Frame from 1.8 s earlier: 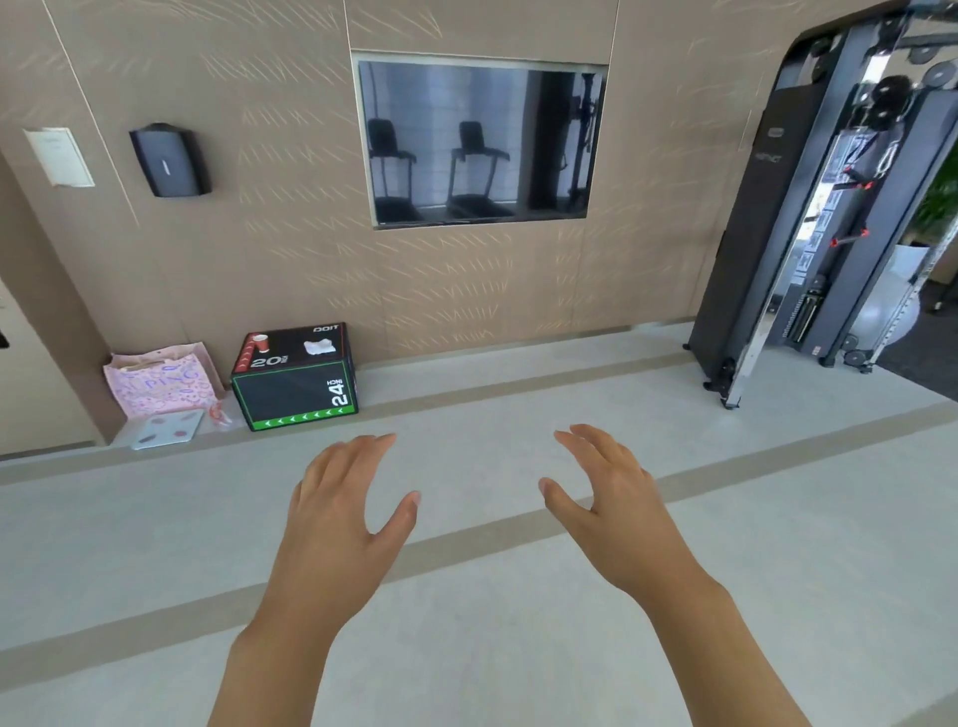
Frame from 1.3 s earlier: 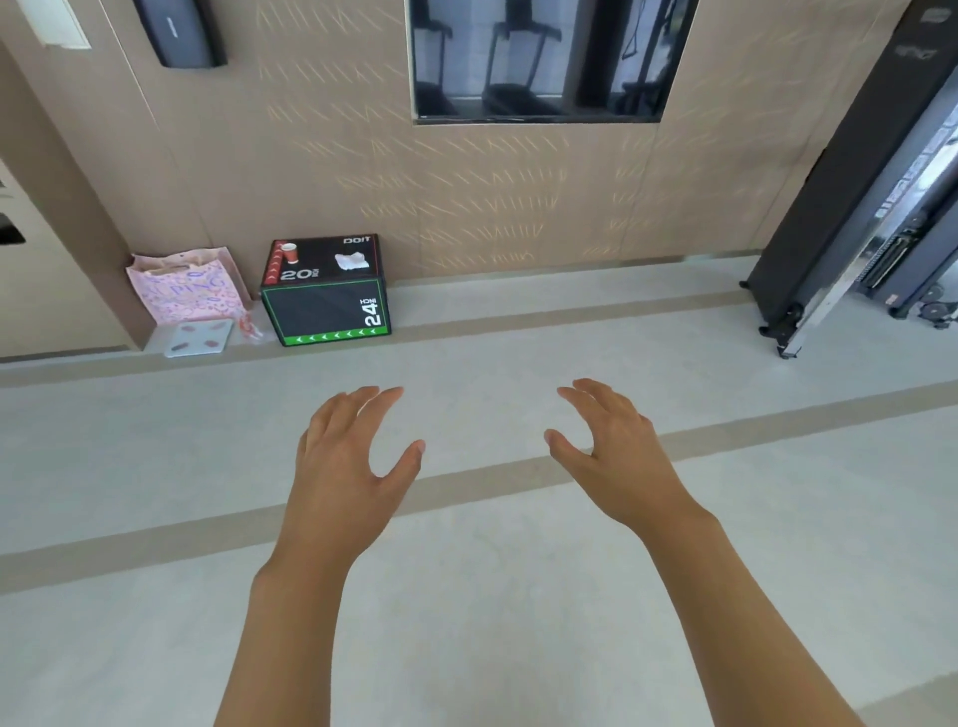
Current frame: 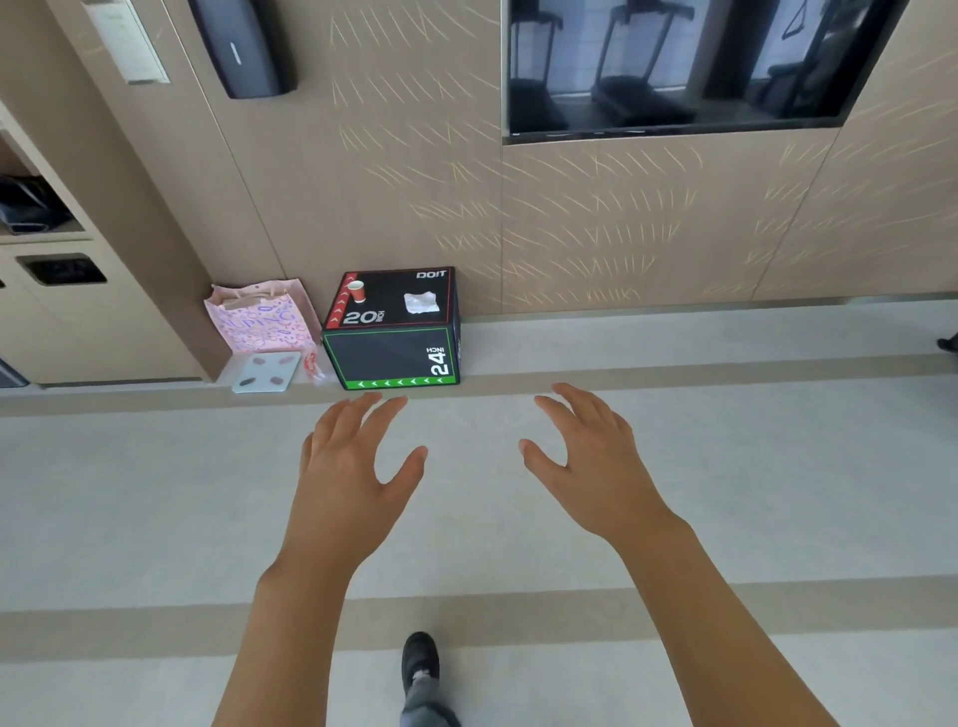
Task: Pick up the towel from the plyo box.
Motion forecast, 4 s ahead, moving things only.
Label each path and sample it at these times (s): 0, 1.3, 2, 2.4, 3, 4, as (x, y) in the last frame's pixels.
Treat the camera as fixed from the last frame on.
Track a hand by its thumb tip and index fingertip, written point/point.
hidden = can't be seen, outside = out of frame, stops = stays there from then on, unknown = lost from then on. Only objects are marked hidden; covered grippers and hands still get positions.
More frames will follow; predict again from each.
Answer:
left hand: (416, 448)/(399, 401) (278, 259)/(269, 243) (358, 182)/(350, 166) (336, 161)/(332, 154) (340, 157)/(339, 156) (390, 255)/(389, 253)
right hand: (527, 438)/(540, 396) (336, 255)/(347, 242) (387, 181)/(393, 174) (365, 166)/(372, 163) (367, 164)/(374, 164) (404, 263)/(410, 263)

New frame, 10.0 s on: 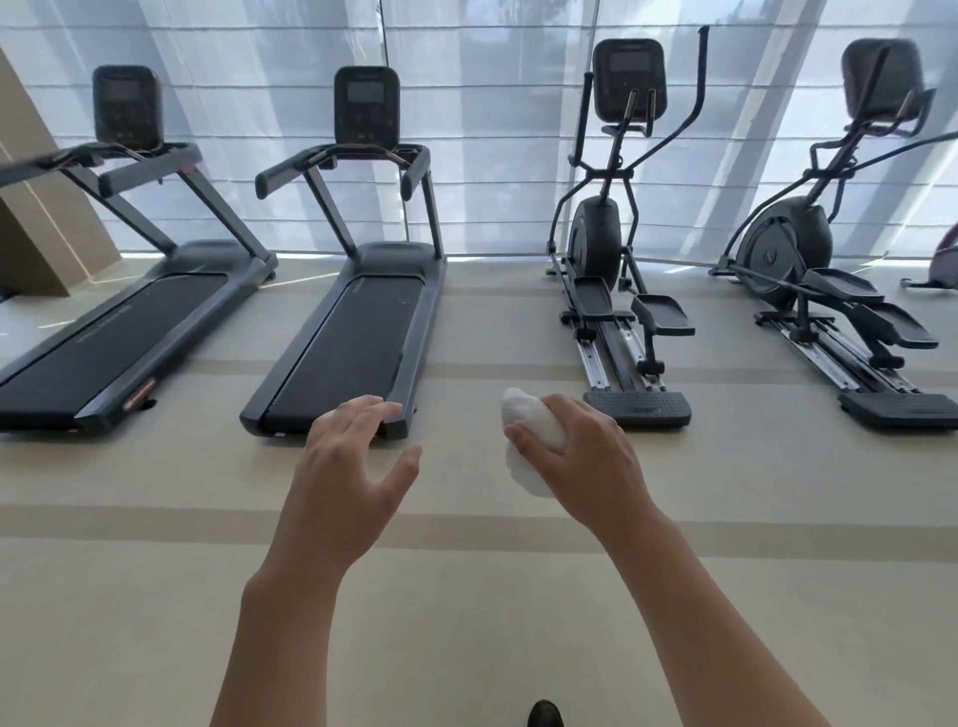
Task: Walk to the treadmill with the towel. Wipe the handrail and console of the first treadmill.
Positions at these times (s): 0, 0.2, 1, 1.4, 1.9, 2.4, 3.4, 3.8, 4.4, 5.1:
small white towel: (531, 432) (552, 357) (564, 259) (500, 212) (467, 182) (478, 167) (461, 148) (431, 149) (419, 155) (411, 164)
left hand: (412, 451)/(402, 412) (459, 371)/(444, 346) (490, 261)/(482, 244) (441, 215)/(432, 205) (415, 190)/(408, 180) (440, 170)/(432, 167) (428, 150)/(423, 145) (407, 153)/(401, 148) (406, 160)/(400, 157) (411, 177)/(401, 175)
right hand: (515, 424)/(536, 428) (539, 350)/(557, 358) (553, 251)/(566, 261) (490, 207)/(503, 215) (459, 178)/(471, 187) (473, 162)/(481, 169) (456, 144)/(463, 149) (426, 145)/(433, 149) (415, 153)/(420, 155) (407, 161)/(409, 162)

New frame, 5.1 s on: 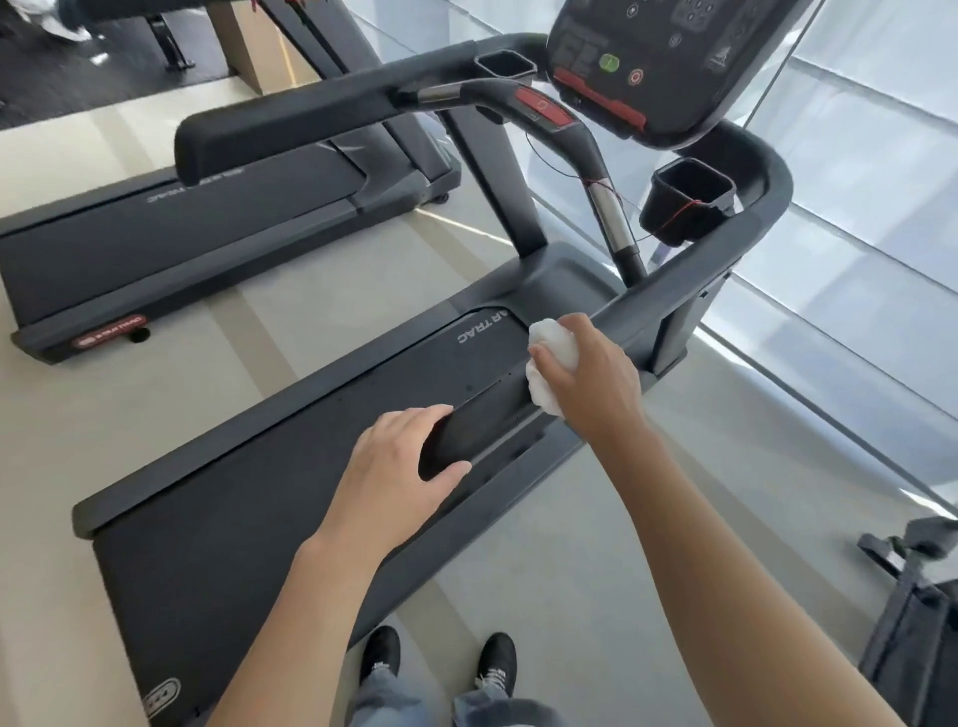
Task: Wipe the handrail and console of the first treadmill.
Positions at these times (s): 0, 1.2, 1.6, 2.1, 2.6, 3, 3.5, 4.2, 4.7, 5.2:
small white towel: (551, 360) (414, 438) (521, 354) (427, 425) (450, 403) (460, 392) (394, 448) (526, 363) (589, 325) (545, 362)
left hand: (463, 460)/(449, 407) (416, 485)/(407, 463) (403, 491)/(411, 455) (400, 492)/(408, 457) (384, 498)/(396, 459) (384, 494)/(398, 454) (392, 493)/(398, 471) (484, 408)/(484, 379) (515, 411)/(509, 364) (490, 401)/(503, 377)
right hand: (540, 344)/(555, 341) (406, 431)/(435, 444) (513, 335)/(536, 360) (419, 412)/(440, 423) (445, 386)/(460, 396) (447, 369)/(467, 379) (393, 470)/(398, 467) (520, 344)/(537, 361) (600, 306)/(610, 325) (552, 346)/(563, 356)

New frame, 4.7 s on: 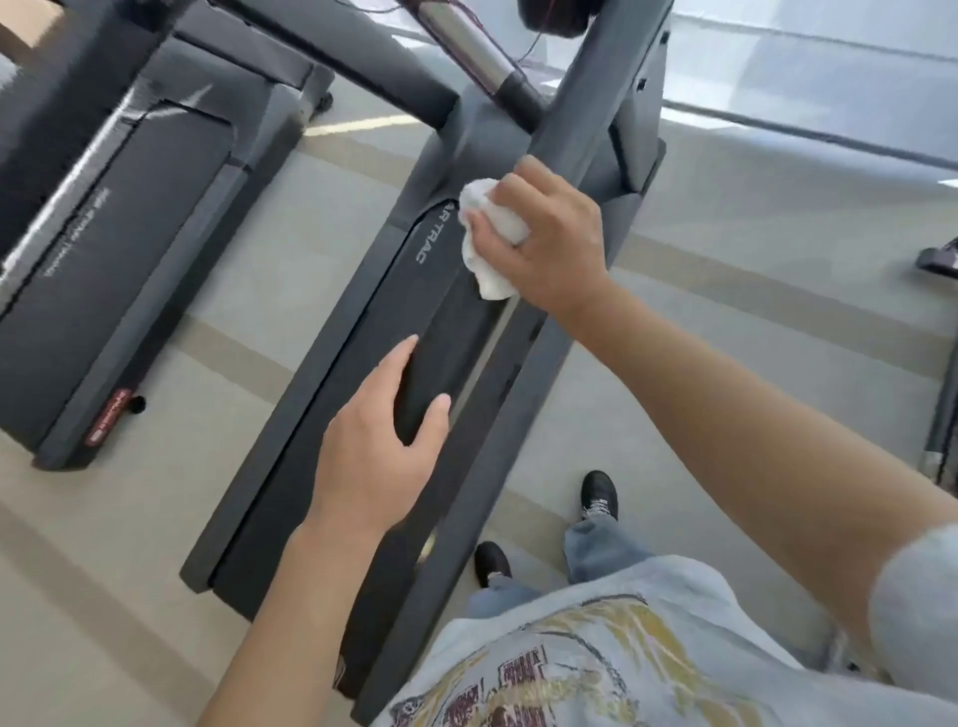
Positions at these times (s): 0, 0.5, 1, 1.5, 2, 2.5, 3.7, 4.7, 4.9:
small white towel: (489, 232) (452, 313) (456, 378) (508, 314) (451, 421) (472, 236) (430, 310) (488, 225) (454, 298)
left hand: (440, 396)/(414, 335) (405, 399)/(413, 355) (419, 408)/(420, 352) (407, 406)/(421, 352) (403, 404)/(416, 349) (394, 393)/(404, 358) (352, 434)/(387, 417) (396, 338)/(418, 382) (393, 346)/(425, 382)
right hand: (489, 200)/(516, 217) (448, 292)/(473, 292) (455, 379)/(469, 372) (518, 308)/(522, 313) (439, 419)/(456, 417) (457, 218)/(475, 218) (404, 293)/(440, 297) (456, 208)/(495, 196) (410, 279)/(454, 267)

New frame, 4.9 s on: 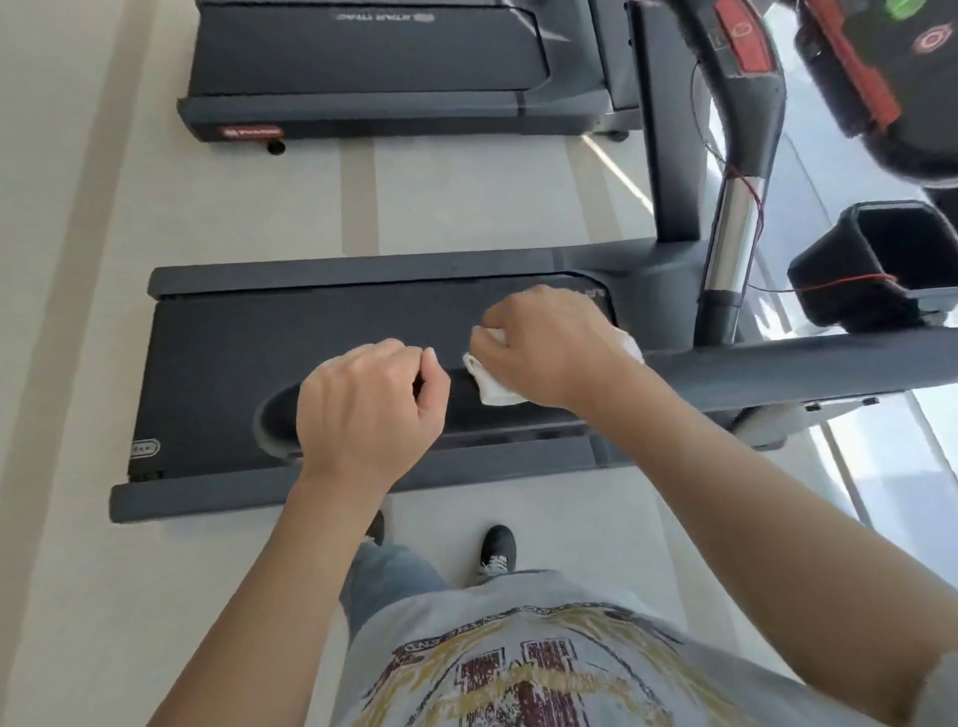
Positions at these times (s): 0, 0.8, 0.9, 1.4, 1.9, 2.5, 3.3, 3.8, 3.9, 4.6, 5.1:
small white towel: (495, 375) (475, 385) (449, 391) (592, 359) (572, 367) (463, 391) (516, 386) (657, 369) (732, 357) (681, 375) (832, 354)
left hand: (416, 351)/(400, 401) (397, 347)/(394, 394) (388, 348)/(390, 390) (394, 350)/(394, 389) (414, 352)/(405, 384) (394, 367)/(394, 381) (466, 363)/(464, 388) (580, 345)/(576, 372) (570, 343)/(570, 373) (581, 350)/(571, 358) (562, 362)/(572, 354)
right hand: (487, 325)/(522, 358) (462, 326)/(500, 357) (430, 326)/(469, 358) (594, 308)/(622, 344) (574, 325)/(608, 360) (466, 346)/(502, 378) (510, 334)/(548, 364) (666, 316)/(685, 350) (614, 323)/(628, 354) (676, 336)/(696, 353) (845, 313)/(864, 344)

